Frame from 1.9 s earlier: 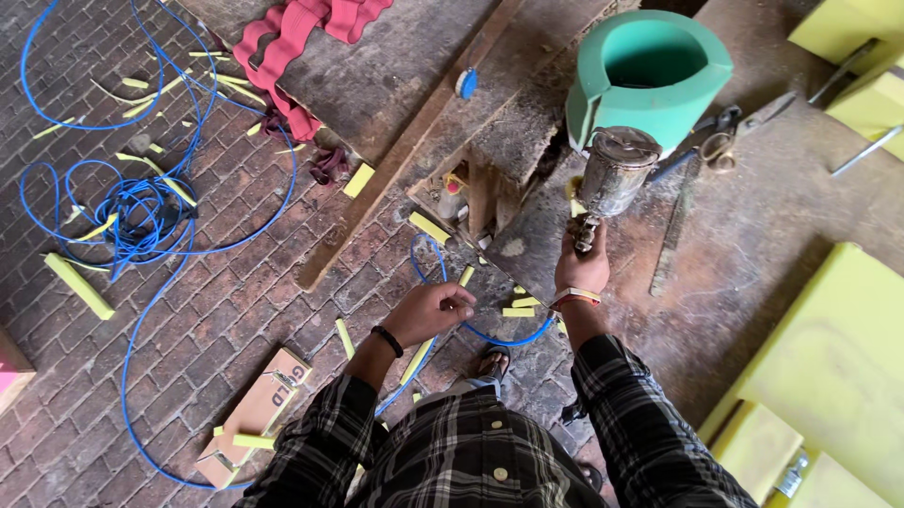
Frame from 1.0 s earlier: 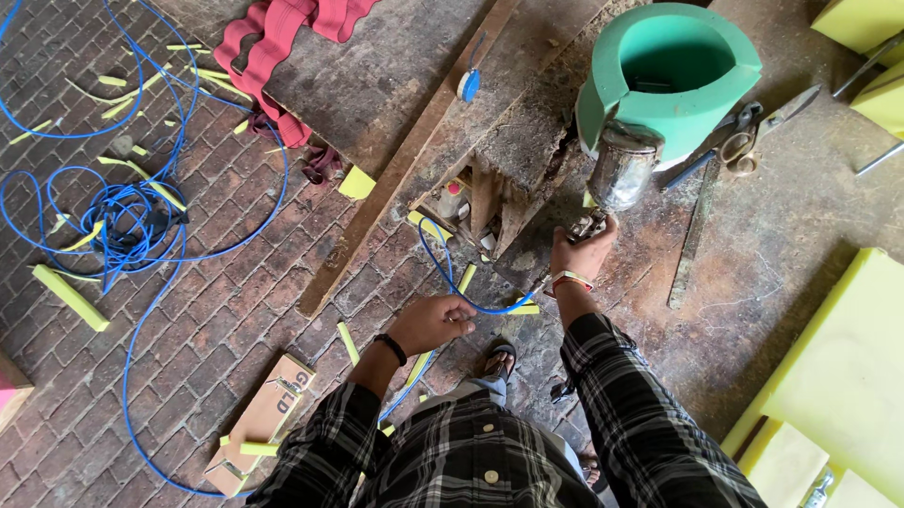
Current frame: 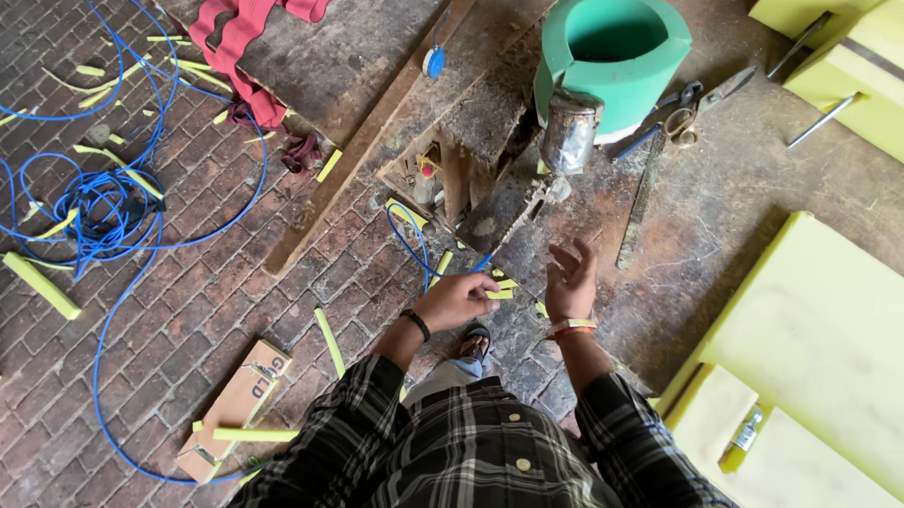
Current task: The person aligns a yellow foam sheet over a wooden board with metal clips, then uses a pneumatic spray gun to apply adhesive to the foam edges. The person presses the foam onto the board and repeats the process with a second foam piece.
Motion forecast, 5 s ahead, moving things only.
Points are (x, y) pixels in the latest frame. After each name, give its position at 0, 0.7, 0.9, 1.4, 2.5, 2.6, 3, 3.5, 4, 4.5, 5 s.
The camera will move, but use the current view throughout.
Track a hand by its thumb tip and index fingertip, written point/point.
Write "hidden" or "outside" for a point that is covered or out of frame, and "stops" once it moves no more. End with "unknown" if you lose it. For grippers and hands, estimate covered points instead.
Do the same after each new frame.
left hand: (498, 306)/(498, 292) (680, 450)/(679, 412) (709, 479)/(709, 432) outside outside outside outside outside outside outside outside
right hand: (551, 266)/(576, 240) (707, 438)/(712, 449) (786, 502)/outside outside outside outside outside outside outside outside outside

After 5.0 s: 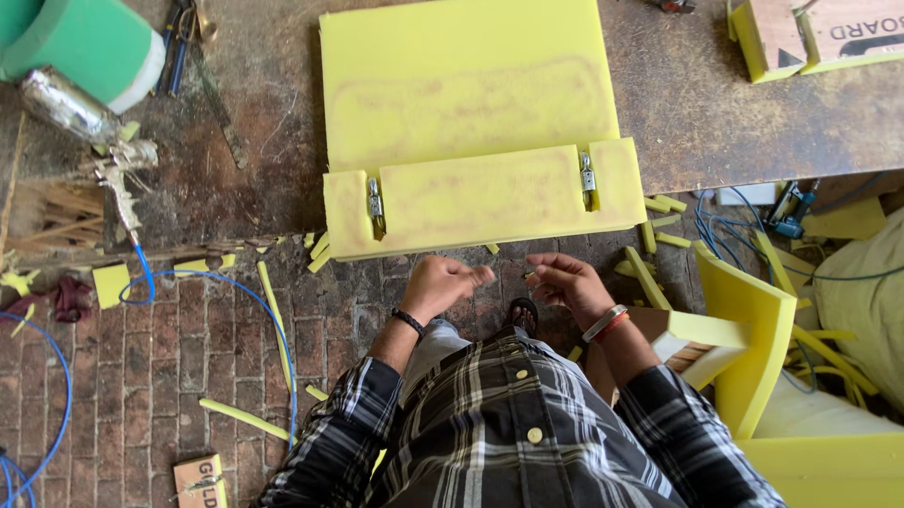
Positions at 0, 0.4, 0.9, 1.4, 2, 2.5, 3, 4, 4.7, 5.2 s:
board with bolts and attached yellow foam sheet: (475, 144) (475, 144) (481, 146) (471, 132) (466, 156) (459, 131) (457, 84) (459, 77) (463, 77) (464, 67)
left hand: (483, 269)/(475, 285) (424, 262)/(402, 243) (411, 253)/(407, 230) (301, 202)/(344, 197) (306, 223)/(352, 231) (291, 183)/(346, 230) (300, 117)/(345, 181) (311, 108)/(340, 167) (325, 86)/(354, 142) (347, 62)/(332, 51)
right hand: (543, 265)/(532, 256) (539, 250)/(564, 212) (577, 224)/(583, 197) (668, 183)/(597, 183) (632, 200)/(578, 213) (633, 155)/(582, 205) (631, 91)/(586, 153) (591, 103)/(585, 132) (591, 105)/(583, 118) (418, 64)/(435, 39)

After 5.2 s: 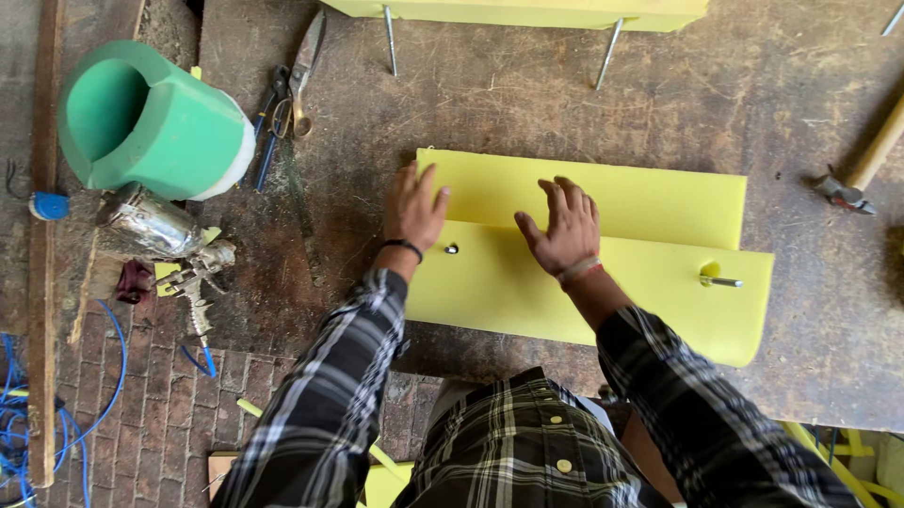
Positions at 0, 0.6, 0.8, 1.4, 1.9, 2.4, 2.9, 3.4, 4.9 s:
left hand: (443, 185)/(428, 163) (463, 197)/(439, 154) (463, 195)/(438, 151) (541, 202)/(531, 178) (643, 233)/(623, 202) (637, 228)/(622, 191) (645, 234)/(635, 188) (625, 242)/(613, 202) (434, 235)/(427, 213)
right hand: (524, 219)/(547, 187) (508, 204)/(551, 166) (508, 200)/(552, 161) (591, 257)/(592, 249) (718, 231)/(744, 222) (696, 231)/(733, 222) (711, 233)/(763, 213) (687, 244)/(698, 208) (546, 260)/(561, 219)

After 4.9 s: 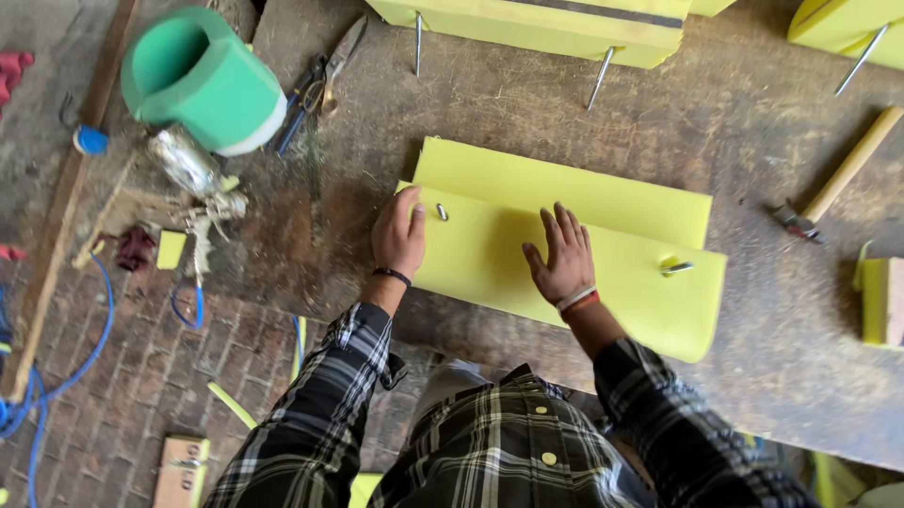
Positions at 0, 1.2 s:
left hand: (429, 209)/(425, 190) (364, 217)/(345, 203)
right hand: (527, 246)/(544, 211) (513, 230)/(540, 195)

